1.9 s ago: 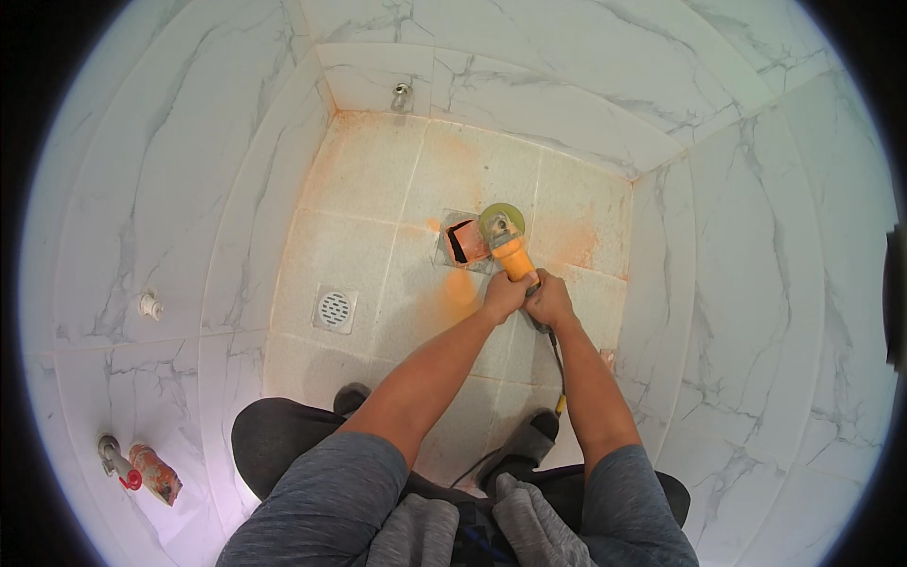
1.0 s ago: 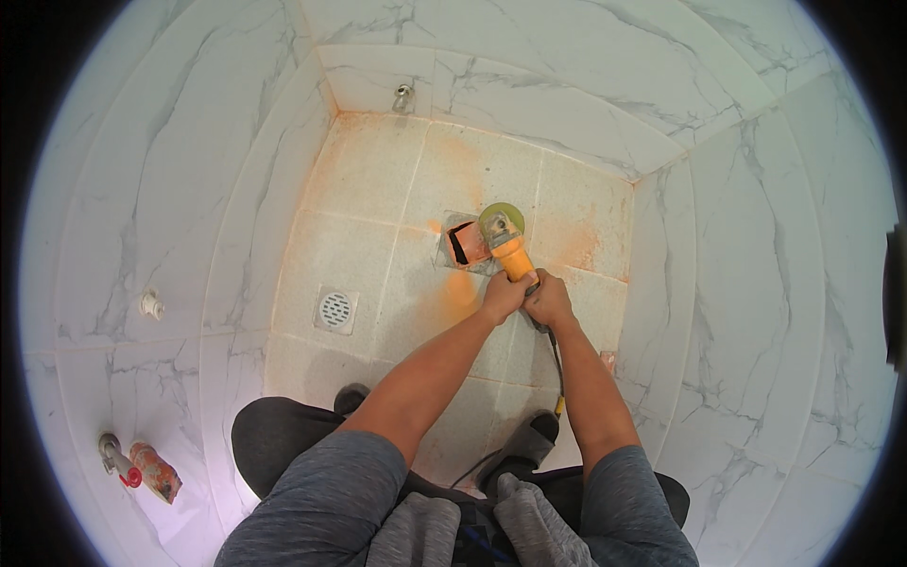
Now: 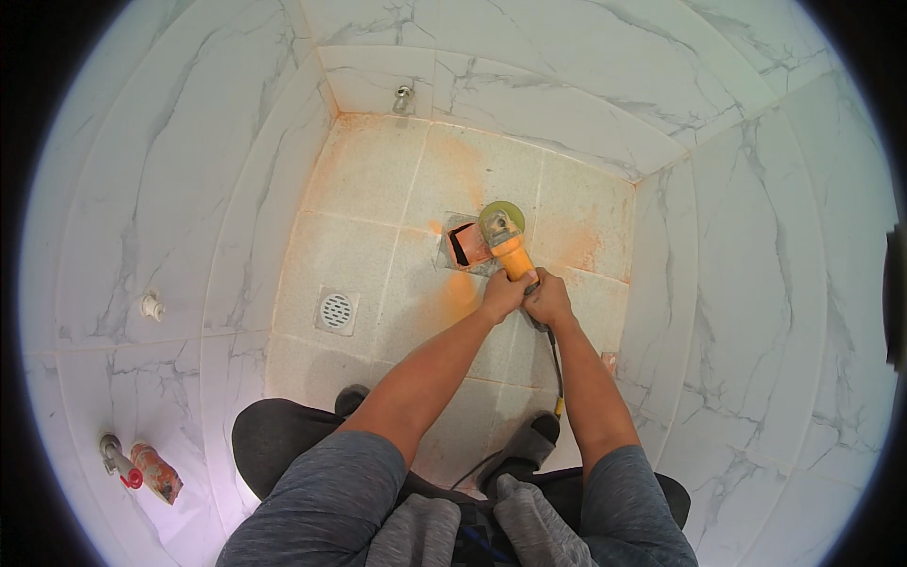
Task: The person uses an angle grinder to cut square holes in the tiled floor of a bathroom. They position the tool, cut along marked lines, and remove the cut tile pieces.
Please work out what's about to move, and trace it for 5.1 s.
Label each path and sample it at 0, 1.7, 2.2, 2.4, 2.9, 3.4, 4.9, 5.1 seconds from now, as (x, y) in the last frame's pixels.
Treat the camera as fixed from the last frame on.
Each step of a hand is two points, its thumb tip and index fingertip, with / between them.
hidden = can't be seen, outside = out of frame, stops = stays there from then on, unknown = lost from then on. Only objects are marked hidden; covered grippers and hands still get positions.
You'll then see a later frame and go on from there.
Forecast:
yellow angle grinder: (512, 254) (591, 262) (595, 265) (591, 266) (597, 272) (595, 275) (544, 300) (543, 298)
orange pipe piece: (473, 244) (468, 247) (468, 233) (470, 243) (476, 268) (481, 294) (564, 440) (564, 440)
left hand: (531, 273)/(525, 275) (457, 242)/(453, 245) (471, 236)/(468, 241) (480, 239)/(472, 240) (499, 270)/(496, 269) (484, 287)/(486, 292) (494, 373)/(495, 340) (494, 373)/(494, 342)
right hand: (521, 292)/(533, 282) (566, 288)/(572, 289) (568, 288)/(575, 289) (565, 291)/(572, 291) (570, 296)/(580, 297) (568, 300)/(575, 300) (515, 316)/(524, 320) (514, 316)/(524, 320)

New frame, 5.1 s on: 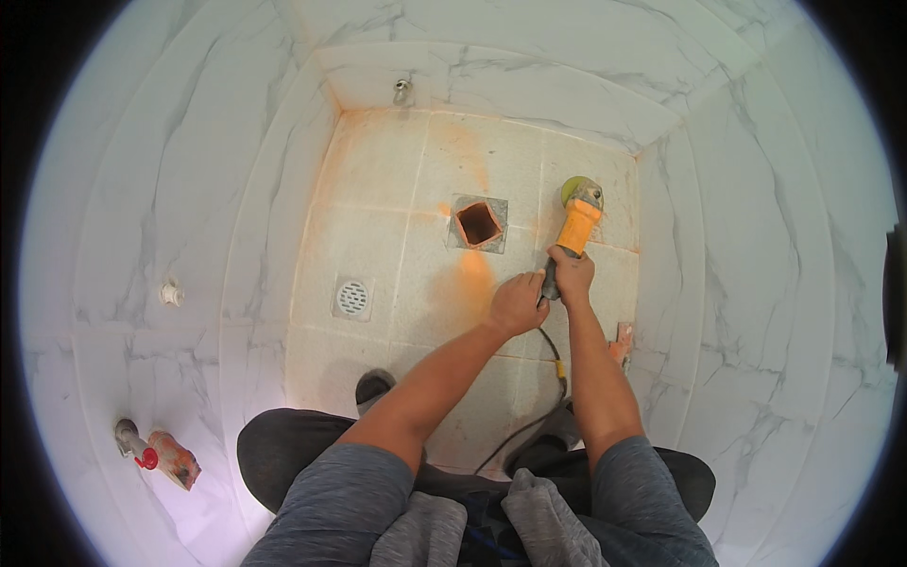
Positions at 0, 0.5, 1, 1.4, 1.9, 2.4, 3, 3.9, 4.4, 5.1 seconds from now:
yellow angle grinder: (575, 230) (571, 228) (464, 351) (321, 476) hidden hidden outside (526, 306) (368, 307) (492, 233)
left hand: (545, 301)/(540, 272) (503, 288)/(481, 275) (476, 387)/(442, 389) (382, 510)/(371, 496) unknown
right hand: (553, 248)/(560, 253) (542, 251)/(552, 260) (456, 417)/(489, 401) outside/(393, 524) (754, 478)/(747, 444) (771, 293)/(756, 282) (763, 260)/(725, 226) (614, 472)/(542, 410) (382, 374)/(395, 394) (411, 238)/(415, 334)

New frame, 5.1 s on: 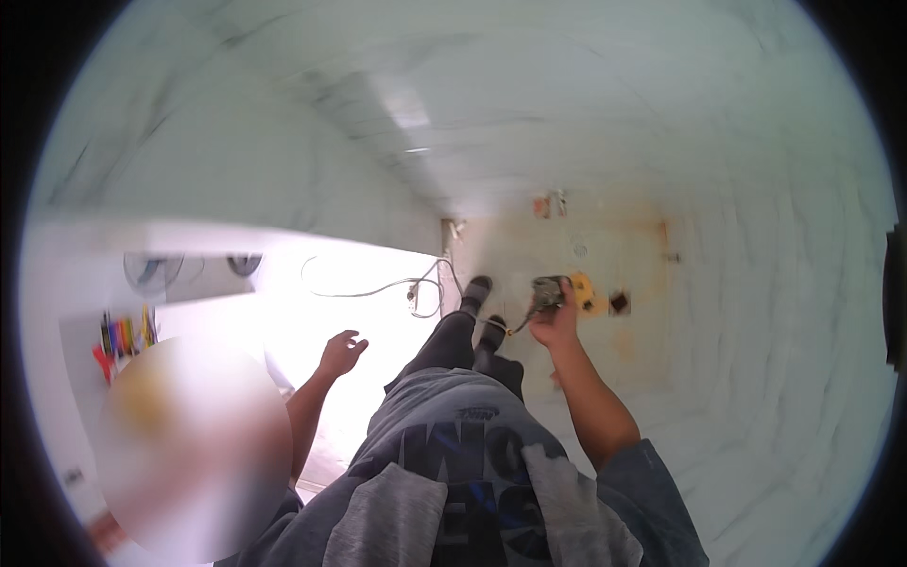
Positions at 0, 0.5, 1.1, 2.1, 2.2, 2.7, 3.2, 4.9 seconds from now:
yellow angle grinder: (570, 293) (537, 284) (417, 290) (278, 224) (289, 215) (362, 234) (384, 234) hidden
left hand: (369, 345)/(358, 336) (361, 440)/(357, 442) (329, 431)/(330, 434) (240, 388)/(245, 390) (238, 388)/(243, 391) (238, 359)/(242, 362) (247, 367)/(251, 372) (207, 419)/(216, 413)
right hand: (565, 280)/(549, 284) (540, 263)/(520, 265) (423, 271)/(409, 278) (275, 229)/(276, 242) (282, 226)/(286, 238) (345, 253)/(360, 262) (369, 254)/(382, 256) (134, 219)/(135, 223)

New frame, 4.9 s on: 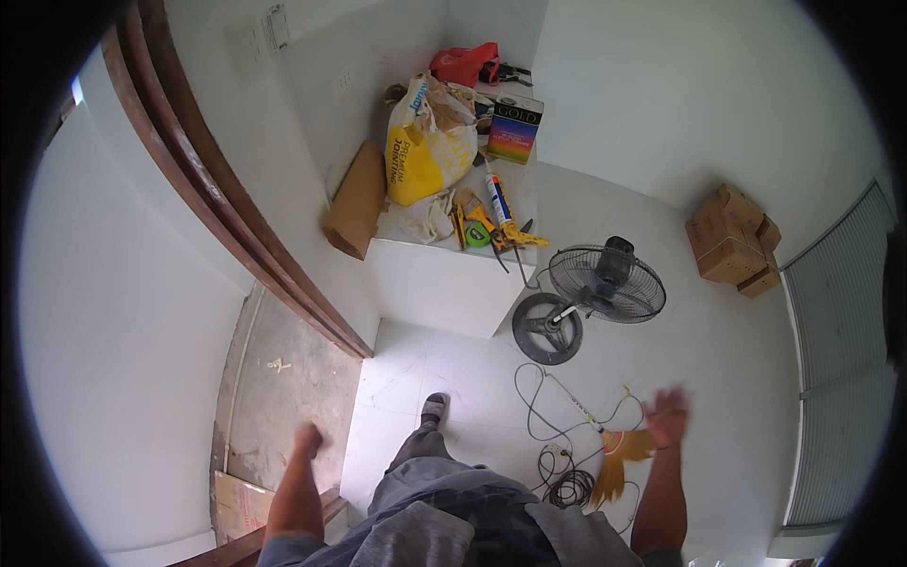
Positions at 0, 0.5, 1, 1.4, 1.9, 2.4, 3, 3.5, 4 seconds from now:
white work glove: (432, 217) (432, 217) (419, 195) (433, 216) (477, 273) (526, 298) (483, 287) (482, 281) (493, 311)
left hand: (322, 418)/(332, 411) (421, 276)/(415, 260) (410, 174)/(410, 178) (431, 189)/(431, 195) (470, 264)/(467, 271) (473, 263)/(494, 264) (447, 269)/(473, 274) (436, 263)/(461, 260) (452, 283)/(475, 286)
right hand: (677, 423)/(671, 392) (564, 371)/(566, 351) (511, 310)/(519, 300) (464, 245)/(474, 233) (515, 245)/(519, 242) (479, 269)/(485, 249) (436, 305)/(454, 279) (494, 274)/(471, 277) (446, 300)/(464, 281)

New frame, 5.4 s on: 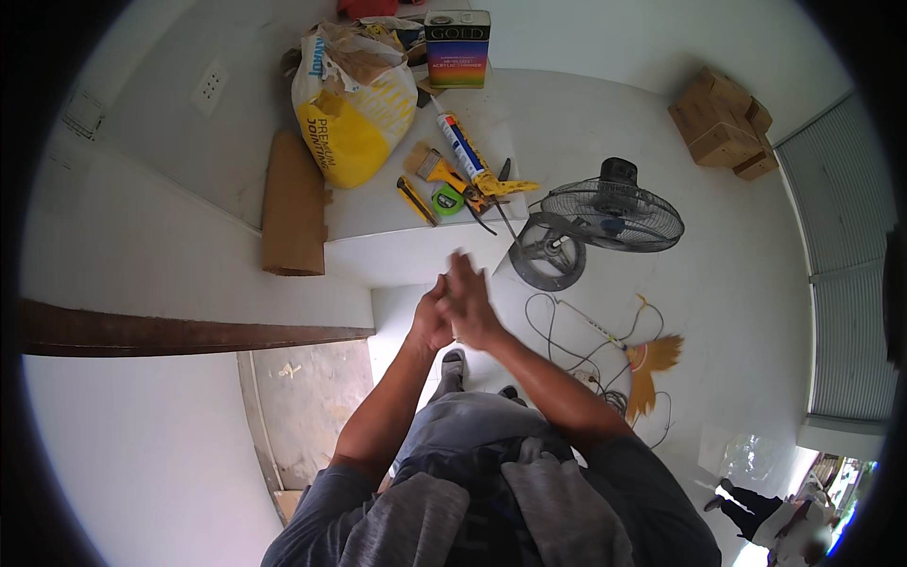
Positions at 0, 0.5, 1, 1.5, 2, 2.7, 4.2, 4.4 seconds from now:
white work glove: hidden (438, 273) (459, 319) (499, 253) (455, 288) (463, 302) (364, 214) (364, 214)
left hand: (434, 275)/(458, 266) (425, 263)/(460, 252) (375, 267)/(423, 234) (442, 335)/(431, 303) (453, 327)/(458, 306) (412, 352)/(410, 339) (407, 247)/(396, 225) (513, 245)/(520, 202)
right hand: (452, 301)/(472, 258) (450, 283)/(465, 264) (469, 278)/(448, 281) (491, 240)/(483, 256) (463, 269)/(450, 282) (477, 278)/(459, 289) (408, 261)/(405, 262) (495, 285)/(482, 294)

